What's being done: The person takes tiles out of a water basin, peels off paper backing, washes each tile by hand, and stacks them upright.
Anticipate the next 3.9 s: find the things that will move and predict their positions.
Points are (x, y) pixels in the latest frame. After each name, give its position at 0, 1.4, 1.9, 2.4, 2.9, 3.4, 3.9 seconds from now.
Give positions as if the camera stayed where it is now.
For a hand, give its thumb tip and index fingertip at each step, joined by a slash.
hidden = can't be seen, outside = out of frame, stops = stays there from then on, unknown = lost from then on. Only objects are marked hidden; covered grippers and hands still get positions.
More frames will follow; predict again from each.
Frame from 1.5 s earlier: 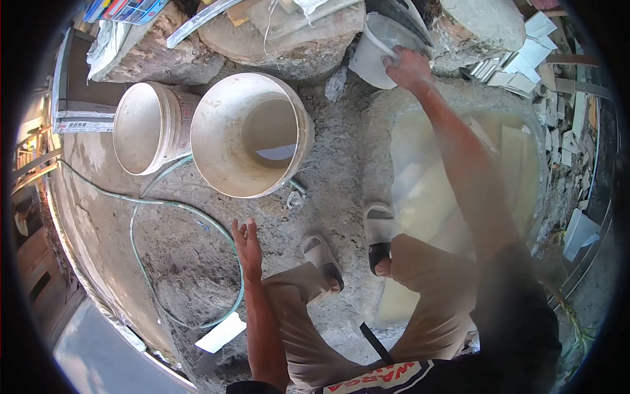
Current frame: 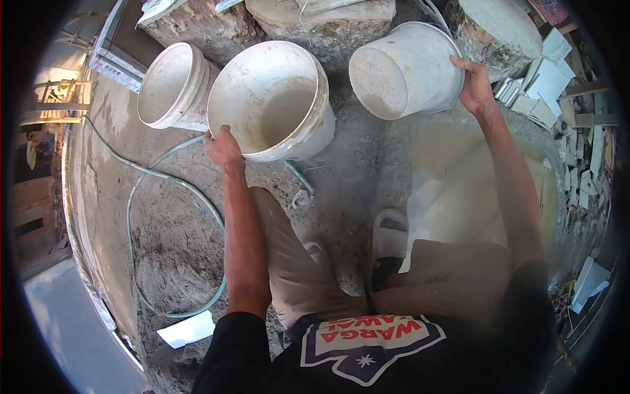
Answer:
small white plastic pail: (406, 72) (467, 81) hidden (532, 114) (534, 129) (494, 191) (509, 205)
large stained white bucket: (270, 101) (281, 106) stops
right hand: (454, 55)/(442, 55) (481, 81)/(479, 79) unknown

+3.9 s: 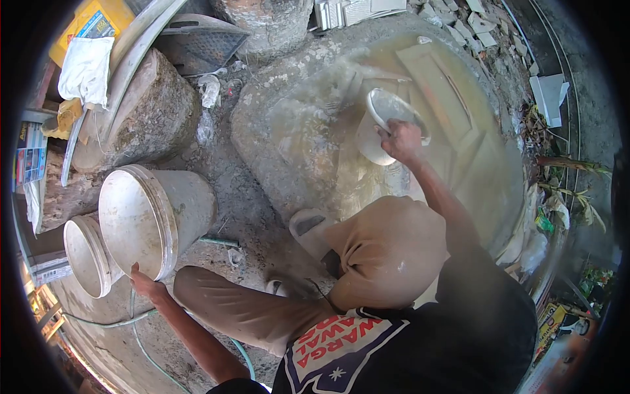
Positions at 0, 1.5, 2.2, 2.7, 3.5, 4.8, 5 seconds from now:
small white plastic pail: (390, 126) (207, 226) (217, 274) (182, 303) (193, 298) stops
large stained white bucket: (153, 220) (146, 222) (143, 220) (143, 220) (142, 221) (145, 257) (147, 257)
left hand: (135, 263)/(134, 263) (135, 266)/(133, 268) (127, 289)/(130, 294) (140, 333)/(143, 333) (135, 269)/(140, 266) (120, 287)/(123, 287) (120, 292)/(126, 294)
right hand: (379, 132)/(388, 134) (240, 234)/(237, 229) (252, 293)/(249, 282) (211, 311)/(211, 308) (141, 216)/(161, 199) (295, 109)/(295, 120) (322, 121)/(315, 130)

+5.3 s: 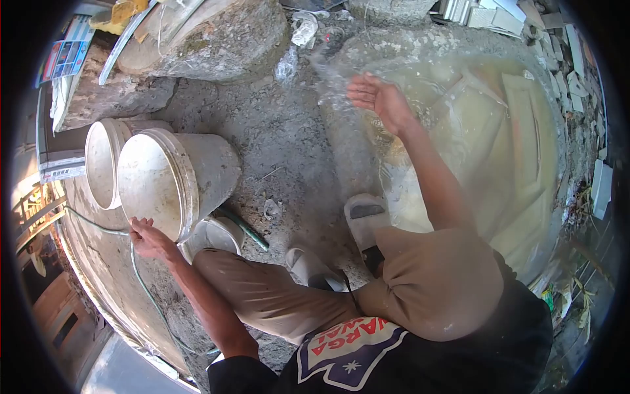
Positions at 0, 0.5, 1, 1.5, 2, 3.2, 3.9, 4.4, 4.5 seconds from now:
large stained white bucket: (176, 184) (174, 180) (175, 177) (169, 178) (171, 174) (170, 175) (170, 175) (166, 174) (175, 177)
left hand: (133, 217)/(139, 220) (137, 215)/(142, 217) (141, 213)/(144, 216) (143, 212)/(146, 215) (143, 212)/(145, 214) (148, 207)/(149, 209) (150, 209)/(153, 210) (136, 204)/(129, 195) (142, 199)/(138, 195)
right hand: (368, 77)/(353, 86) (374, 86)/(361, 88) (435, 173)/(446, 171) (440, 190)/(450, 189) (419, 198)/(433, 194) (435, 213)/(442, 217) (428, 219)/(435, 220) (436, 218)/(441, 220) (435, 219)/(440, 221)

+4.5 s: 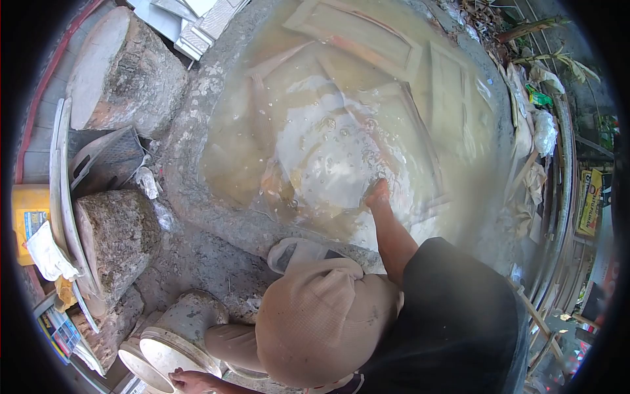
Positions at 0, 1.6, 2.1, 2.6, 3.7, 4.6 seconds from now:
stack of white tiles: (315, 133) (315, 141) (320, 154) (324, 158) (321, 156) (298, 168)
single white tile: hidden hidden hidden hidden (324, 152) (302, 162)
left hand: (173, 371)/(171, 371) (312, 208)/(307, 210) (306, 203)/(303, 207) (303, 200)/(302, 207) (301, 179)/(297, 194) (267, 195)/(265, 199)
right hand: (365, 183)/(373, 177) (367, 186)/(375, 190) (355, 184)/(349, 185) (358, 185)/(352, 185) (360, 182)/(349, 183) (366, 193)/(350, 200)

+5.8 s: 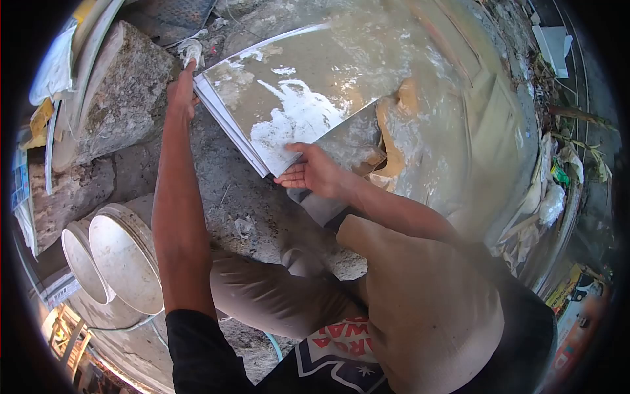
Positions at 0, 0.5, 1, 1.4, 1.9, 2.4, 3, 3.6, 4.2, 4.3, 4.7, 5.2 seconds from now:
stack of white tiles: (281, 103) (268, 105) (268, 105) (268, 105) (268, 105) (268, 105) (268, 105) (267, 103) (275, 97) (274, 93) (273, 92) (274, 99)
single white tile: (290, 97) (281, 97) (281, 97) (281, 97) (281, 97) (281, 97) (281, 97) (277, 96) (285, 89) (284, 84) (282, 82) (286, 87)
wad of wet brown cardboard: (388, 148) (387, 144) (287, 67) (221, 90) (297, 49) (325, 36) (295, 87) (316, 32) (378, 94) (368, 87) (324, 73) (274, 47)
left hand: (196, 59)/(199, 73) (186, 91)/(192, 99) (198, 129)/(207, 132) (180, 162)/(195, 161) (184, 172)/(198, 170) (189, 145)/(200, 145) (228, 93)/(214, 90) (238, 89)/(206, 102) (235, 87)/(206, 102) (235, 88)/(205, 103) (222, 99)/(203, 109) (214, 106)/(208, 109)
right hand: (288, 150)/(283, 159) (384, 160)/(396, 144) (305, 83)/(295, 79) (226, 116)/(209, 96) (288, 58)/(287, 44) (320, 45)/(322, 31) (282, 123)/(275, 95) (305, 35)/(309, 22) (371, 88)/(377, 74) (358, 95)/(363, 76) (314, 97)/(310, 72) (260, 60)/(257, 40)

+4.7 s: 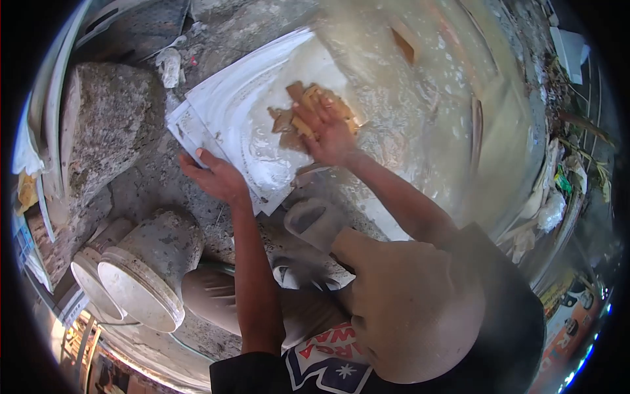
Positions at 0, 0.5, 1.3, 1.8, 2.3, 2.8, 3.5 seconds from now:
stack of white tiles: (258, 120) (259, 130) (265, 136) (260, 135) stops
single white tile: (268, 108) (272, 117) (278, 122) stops
wad of wet brown cardboard: (311, 116) (256, 88) (301, 122) (279, 167) (367, 142) hidden hidden
left hand: (199, 150)/(183, 155) (192, 161)/(188, 156) (198, 145)/(186, 140) (217, 184)/(213, 179) (219, 202)/(202, 194) (228, 222)/(230, 219) (288, 199)/(295, 190)
right hand: (303, 131)/(298, 102) (238, 92)/(233, 65) (284, 131)/(279, 105) (280, 193)/(250, 191) (373, 150)/(362, 129) (334, 132)/(340, 119) (189, 103)/(198, 89)

